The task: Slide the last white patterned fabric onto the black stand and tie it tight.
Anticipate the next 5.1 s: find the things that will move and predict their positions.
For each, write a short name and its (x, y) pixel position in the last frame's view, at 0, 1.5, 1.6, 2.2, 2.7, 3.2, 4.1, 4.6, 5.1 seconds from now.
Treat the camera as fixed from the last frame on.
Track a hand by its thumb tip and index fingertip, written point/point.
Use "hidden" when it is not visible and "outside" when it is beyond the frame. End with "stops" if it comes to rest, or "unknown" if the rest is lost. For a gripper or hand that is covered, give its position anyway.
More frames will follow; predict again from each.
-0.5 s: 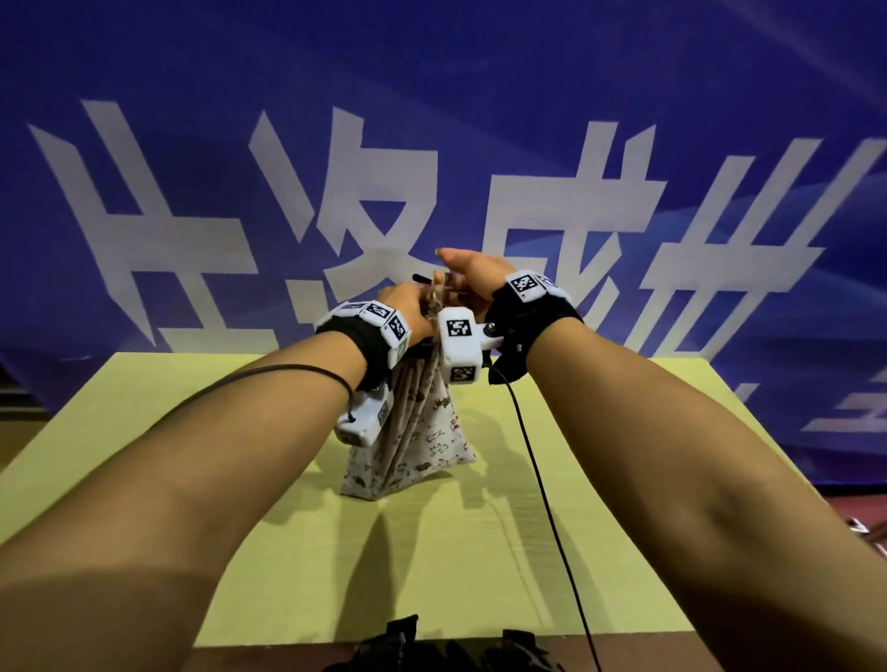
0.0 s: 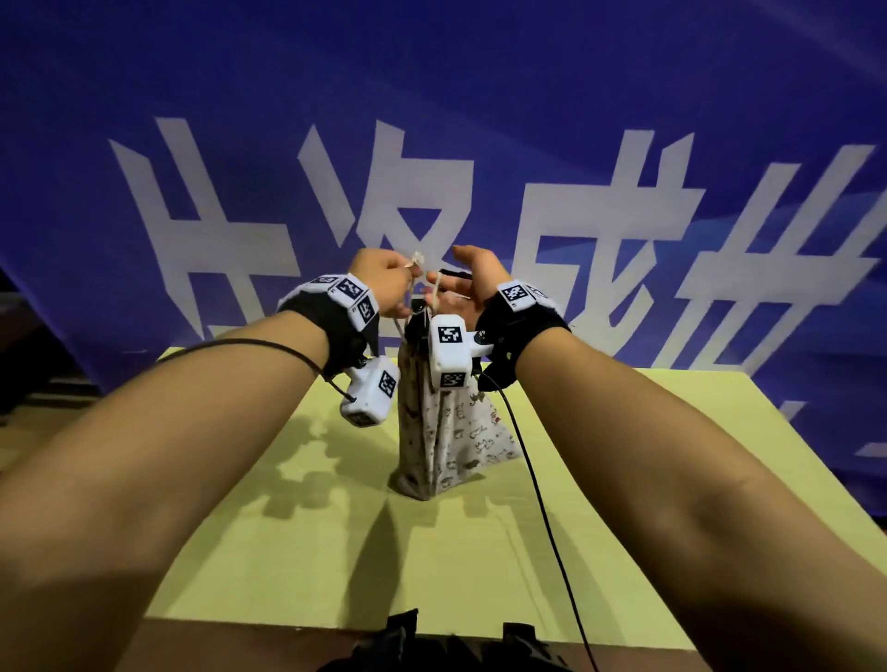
white patterned drawstring bag with black stand: (443, 420) (428, 429) (430, 433) (441, 438) (493, 430) (859, 546) outside outside outside
left hand: (404, 276)/(422, 279) (404, 269)/(411, 277) (407, 271)/(414, 279) (416, 266)/(434, 264) (565, 258)/(584, 247) outside outside outside outside
right hand: (445, 253)/(444, 271) (396, 308)/(397, 309) (395, 302)/(399, 306) (425, 326)/(432, 325) (546, 289)/(551, 301) outside outside outside outside

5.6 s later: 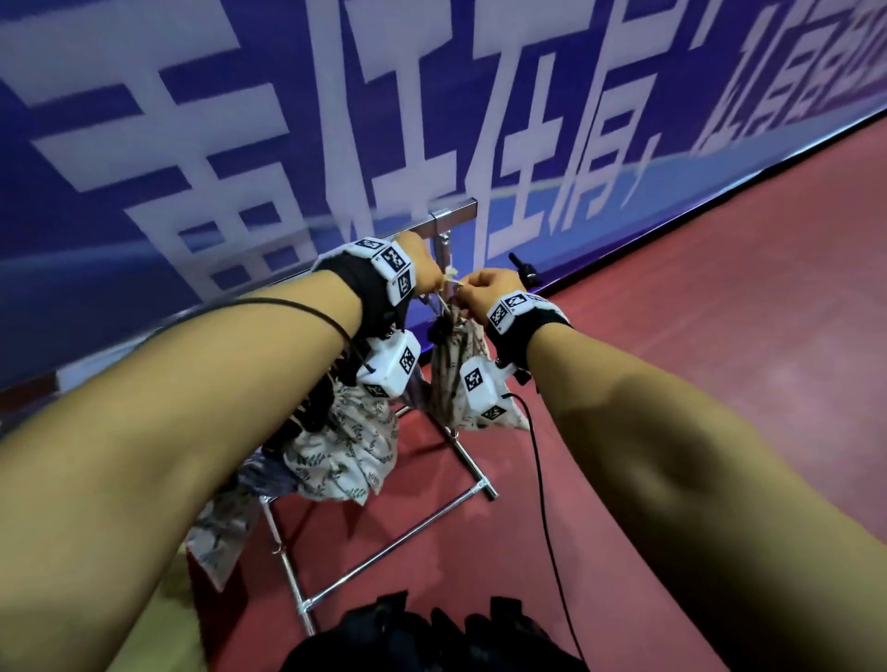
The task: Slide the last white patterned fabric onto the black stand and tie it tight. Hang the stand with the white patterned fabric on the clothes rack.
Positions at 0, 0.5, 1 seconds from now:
left hand: (444, 284)/(433, 293) (403, 291)/(404, 298) (421, 313)/(407, 296)
right hand: (455, 292)/(455, 300) (433, 304)/(431, 312) (430, 319)/(424, 322)

